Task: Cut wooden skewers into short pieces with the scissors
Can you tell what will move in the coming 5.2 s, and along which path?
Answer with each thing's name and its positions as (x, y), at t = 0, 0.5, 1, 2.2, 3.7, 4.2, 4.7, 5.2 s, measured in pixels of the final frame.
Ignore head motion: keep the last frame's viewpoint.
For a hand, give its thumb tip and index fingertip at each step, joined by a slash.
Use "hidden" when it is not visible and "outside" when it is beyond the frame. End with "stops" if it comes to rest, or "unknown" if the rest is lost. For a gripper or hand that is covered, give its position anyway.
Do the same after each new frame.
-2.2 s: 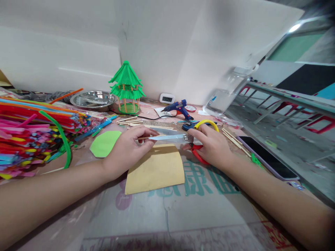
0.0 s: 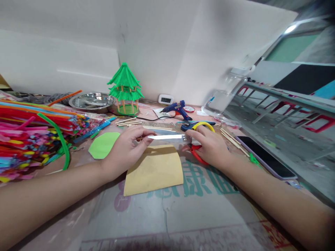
scissors with red and yellow handles: (185, 138) (185, 138) (185, 138) (185, 138) (180, 140) (179, 140) (178, 146) (181, 149)
short wooden skewer piece: (142, 139) (142, 139) (141, 139) (141, 138) (128, 114) hidden hidden hidden
left hand: (153, 136)/(156, 138) (153, 136)/(156, 139) (152, 136)/(155, 138) (151, 136)/(154, 137) (128, 113)/(127, 115) (132, 122)/(136, 122) (137, 130)/(136, 133) (154, 133)/(158, 132)
right hand: (182, 144)/(185, 134) (182, 145)/(186, 135) (181, 146)/(185, 135) (182, 145)/(185, 133) (180, 147)/(176, 135) (182, 147)/(175, 135) (187, 152)/(174, 143) (188, 155)/(179, 146)

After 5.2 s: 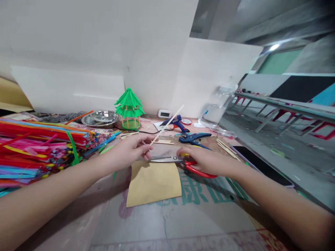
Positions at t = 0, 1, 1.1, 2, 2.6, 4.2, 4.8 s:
scissors with red and yellow handles: (179, 160) (183, 152) (183, 153) (184, 155) (183, 160) (184, 184) (180, 177)
wooden skewer: (163, 130) (173, 129) (173, 128) (174, 129) (170, 131) (157, 174) (162, 160)
left hand: (154, 145)/(157, 144) (159, 148)/(164, 139) (158, 148)/(165, 140) (157, 148)/(167, 140) (161, 149)/(160, 159) (160, 181)/(179, 160) (160, 173)/(171, 156)
right hand: (185, 165)/(177, 157) (190, 169)/(179, 164) (190, 169)/(179, 165) (188, 171)/(177, 164) (181, 176)/(176, 168) (184, 216)/(158, 167) (167, 200)/(168, 189)

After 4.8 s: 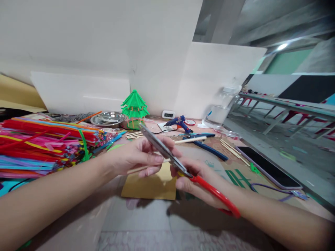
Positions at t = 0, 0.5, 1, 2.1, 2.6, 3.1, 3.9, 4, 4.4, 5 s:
scissors with red and yellow handles: (183, 171) (191, 147) (173, 161) stops
wooden skewer: (166, 155) (142, 122) (146, 125) (154, 169) (152, 165) (172, 168) (172, 162) (172, 162) (173, 164) (182, 163)
left hand: (165, 166)/(175, 151) (144, 130)/(152, 118) (149, 131)/(160, 124) (165, 155)/(167, 148) (168, 152)/(162, 148) (171, 154)/(170, 152) (170, 162)/(176, 162) (169, 162)/(176, 163) (171, 163)/(172, 164) (152, 185)/(163, 164)
right hand: (172, 191)/(172, 183) (183, 156)/(186, 151) (183, 170)/(172, 158) (179, 153)/(176, 156) (216, 138)/(218, 141) (177, 160)/(174, 160) (175, 164)/(172, 170) (175, 164)/(174, 171) (174, 163)/(172, 169) (181, 153)/(182, 170)

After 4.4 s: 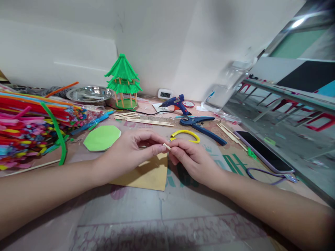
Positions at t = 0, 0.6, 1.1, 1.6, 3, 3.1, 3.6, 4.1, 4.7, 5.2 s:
wooden skewer: (168, 148) (179, 147) (177, 162) (176, 160) (177, 163) (177, 157) (177, 156) (177, 168) (181, 142) (178, 143)
yellow sandpaper sheet: (143, 172) (140, 169) (151, 176) (151, 177) (150, 177) (150, 177) (151, 177) stops
left hand: (166, 147)/(167, 148) (143, 171)/(157, 148) (155, 183)/(162, 164) (163, 187)/(151, 190) (161, 185)/(157, 169) (161, 186)/(158, 169) (161, 185)/(158, 168) (161, 186)/(157, 169) (162, 185)/(161, 165) (166, 159)/(166, 162)
right hand: (170, 147)/(167, 154) (179, 135)/(179, 155) (172, 153)/(178, 171) (170, 148)/(177, 166) (167, 170)/(170, 177) (168, 166)/(171, 174) (169, 166)/(169, 174) (168, 171)/(170, 177) (174, 142)/(176, 147) (173, 139)/(175, 144)

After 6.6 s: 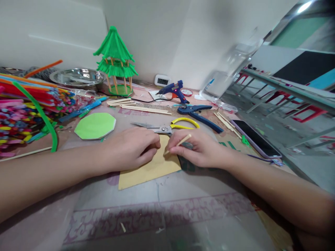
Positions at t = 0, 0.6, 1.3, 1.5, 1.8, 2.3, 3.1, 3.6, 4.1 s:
wooden skewer: (178, 144) (181, 148) (171, 146) (170, 145) (170, 145) (169, 158) (170, 146) (171, 146) (172, 142)
yellow sandpaper sheet: (149, 163) (150, 163) (147, 158) (146, 156) stops
left hand: (155, 149)/(157, 151) (155, 149)/(156, 150) (153, 157)/(156, 149) (151, 155)/(156, 148) (155, 158)/(155, 148) stops
right hand: (170, 149)/(171, 153) (173, 156)/(172, 157) (174, 145)/(168, 148) (172, 145)/(167, 148) (175, 148)/(170, 153) (175, 152)/(171, 158) (174, 144)/(173, 148) (180, 147)/(176, 151) (178, 145)/(179, 151)

